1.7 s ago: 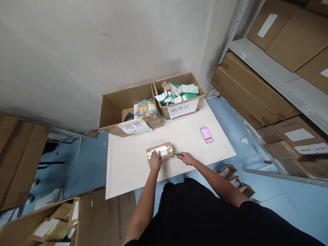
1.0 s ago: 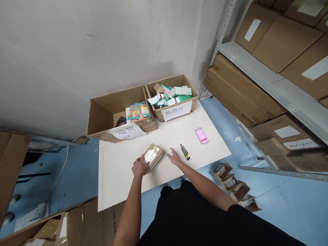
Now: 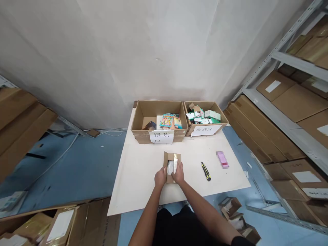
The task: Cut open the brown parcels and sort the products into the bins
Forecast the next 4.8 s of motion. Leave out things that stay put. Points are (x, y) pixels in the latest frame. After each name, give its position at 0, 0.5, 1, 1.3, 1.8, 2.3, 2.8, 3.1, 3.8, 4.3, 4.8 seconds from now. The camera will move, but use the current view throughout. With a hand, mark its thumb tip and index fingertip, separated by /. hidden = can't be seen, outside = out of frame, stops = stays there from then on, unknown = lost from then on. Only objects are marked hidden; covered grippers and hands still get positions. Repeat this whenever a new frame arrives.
small brown cardboard parcel: (172, 167) (175, 168) (176, 171) (175, 170) (175, 167) (168, 164) (167, 166) (168, 166) (167, 166) (164, 167) (155, 165)
green and white product box: hidden hidden hidden hidden hidden hidden (166, 159) (166, 160) (165, 164) (164, 161) (176, 152)
left hand: (165, 168)/(166, 169) (170, 178)/(174, 175) (176, 189)/(177, 181) (178, 186)/(178, 181) (172, 182)/(173, 182) (163, 182)/(165, 182) (162, 182)/(164, 182) (164, 181)/(166, 182) (163, 182)/(165, 182) (161, 181)/(164, 181) (150, 181)/(154, 180)
right hand: (174, 171)/(179, 158) (184, 170)/(181, 165) (181, 161)/(177, 156) (179, 165)/(176, 157) (179, 168)/(174, 162) (172, 160)/(167, 153) (167, 168)/(164, 166) (167, 162)/(166, 156) (165, 165)/(167, 161) (166, 159)/(166, 154) (178, 151)/(179, 146)

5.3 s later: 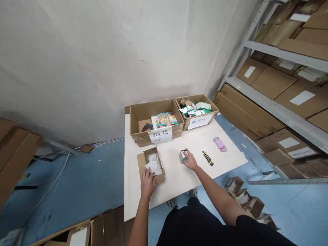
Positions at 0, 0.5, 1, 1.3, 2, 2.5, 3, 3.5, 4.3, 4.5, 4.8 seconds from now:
green and white product box: (183, 156) (186, 154) (183, 156) (182, 155) (191, 153) (190, 138) stops
light blue bottle with silver cap: hidden hidden (185, 155) (184, 154) (200, 137) (200, 139) (200, 132) (202, 133) (197, 137) (194, 138) (189, 137)
left hand: (152, 180)/(155, 174) (187, 157)/(185, 148) (183, 163)/(181, 151) (184, 161)/(182, 151) (194, 149)/(180, 137) (200, 134)/(183, 126) (204, 127)/(183, 120) (206, 127)/(184, 119) (202, 131)/(181, 123) (197, 130)/(179, 124) (191, 132)/(176, 125)
right hand: (185, 161)/(182, 153) (190, 153)/(188, 148) (185, 160)/(185, 153) (185, 159)/(185, 153) (199, 133)/(199, 128) (206, 146)/(195, 130) (205, 144)/(200, 126) (207, 143)/(202, 125) (199, 149)/(198, 130) (198, 149)/(196, 131) (191, 147)/(192, 130)

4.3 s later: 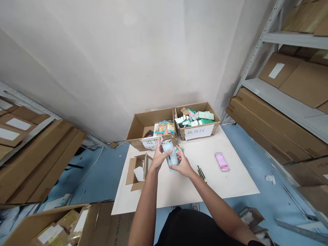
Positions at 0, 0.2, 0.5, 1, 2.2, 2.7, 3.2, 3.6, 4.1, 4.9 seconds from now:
green and white product box: (178, 154) (178, 154) (178, 154) hidden (178, 159) (175, 166) (175, 167) (175, 171) (177, 169) (177, 167)
light blue bottle with silver cap: (171, 153) (169, 154) (167, 152) (164, 150) (187, 161) (172, 148) (174, 159) (168, 163) (175, 168) hidden
left hand: (171, 148)/(159, 137) (169, 146)/(160, 137) (167, 147)/(159, 137) (164, 148)/(158, 136) (177, 158)/(178, 150) (173, 165)/(175, 162) (171, 170)/(174, 167) (171, 172)/(174, 170) (172, 174)/(174, 174) (173, 168)/(172, 165)
right hand: (169, 167)/(177, 145) (169, 166)/(176, 145) (164, 163)/(174, 144) (161, 160)/(173, 143) (189, 158)/(191, 151) (175, 145)/(180, 139) (175, 157)/(179, 149) (170, 163)/(172, 155) (174, 170)/(175, 163) (175, 173)/(177, 169)

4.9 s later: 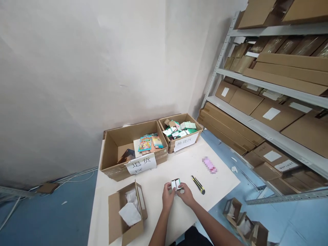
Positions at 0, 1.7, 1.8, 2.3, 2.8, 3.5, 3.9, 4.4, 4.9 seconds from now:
small brown cardboard parcel: (128, 211) (128, 211) (128, 211) (128, 211) (137, 209) (220, 181) (308, 228) outside outside
green and white product box: (176, 185) (164, 123) (163, 123) (166, 124) stops
left hand: (175, 188)/(172, 185) (164, 122)/(156, 115) (163, 123)/(157, 115) (134, 171)/(132, 157) (136, 239)/(134, 225) (212, 198)/(212, 197) (289, 238)/(288, 236) (314, 240)/(319, 231) (263, 212)/(264, 202)
right hand: (177, 193)/(179, 188) (172, 120)/(172, 113) (172, 122)/(171, 115) (151, 159)/(149, 149) (145, 229)/(140, 219) (223, 202)/(221, 198) outside outside (290, 225)/(287, 214)

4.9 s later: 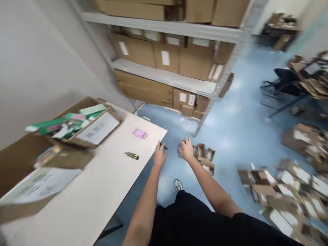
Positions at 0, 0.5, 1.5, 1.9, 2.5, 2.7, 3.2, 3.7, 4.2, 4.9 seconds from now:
brown parcel with white label: hidden hidden outside outside outside outside outside (82, 211) (90, 190) (98, 188)
left hand: (165, 151)/(165, 143) (92, 223)/(85, 213) outside outside outside outside outside (73, 235)/(67, 217) (84, 207)/(74, 203) (97, 200)/(85, 191)
right hand: (181, 147)/(180, 142) (104, 200)/(95, 193) outside outside outside outside outside (101, 208)/(86, 199) (94, 196)/(100, 183) (131, 164)/(131, 160)

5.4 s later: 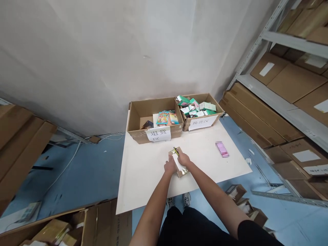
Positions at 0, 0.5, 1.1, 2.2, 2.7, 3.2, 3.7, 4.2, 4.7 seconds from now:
black and yellow utility knife: (177, 152) (181, 159) (196, 161) (201, 154) (203, 160) (199, 159) (192, 140) (197, 151) (201, 154)
brown parcel with white label: (178, 162) (178, 161) (182, 159) (186, 158) (186, 158) (188, 157) (189, 157) (184, 159) (184, 159)
left hand: (178, 171)/(173, 155) (177, 171)/(174, 154) (182, 168)/(176, 155) (186, 164)/(185, 157) (186, 164)/(185, 158) (182, 158)/(180, 151) (184, 169)/(185, 160) (185, 170)/(184, 156) (186, 165)/(183, 158)
right hand: (179, 157)/(176, 149) (182, 169)/(180, 159) (195, 165)/(198, 158) (203, 155)/(200, 151) (205, 160)/(202, 156) (197, 160)/(201, 155) (191, 143)/(192, 137) (194, 159)/(197, 149) (201, 156)/(199, 152)

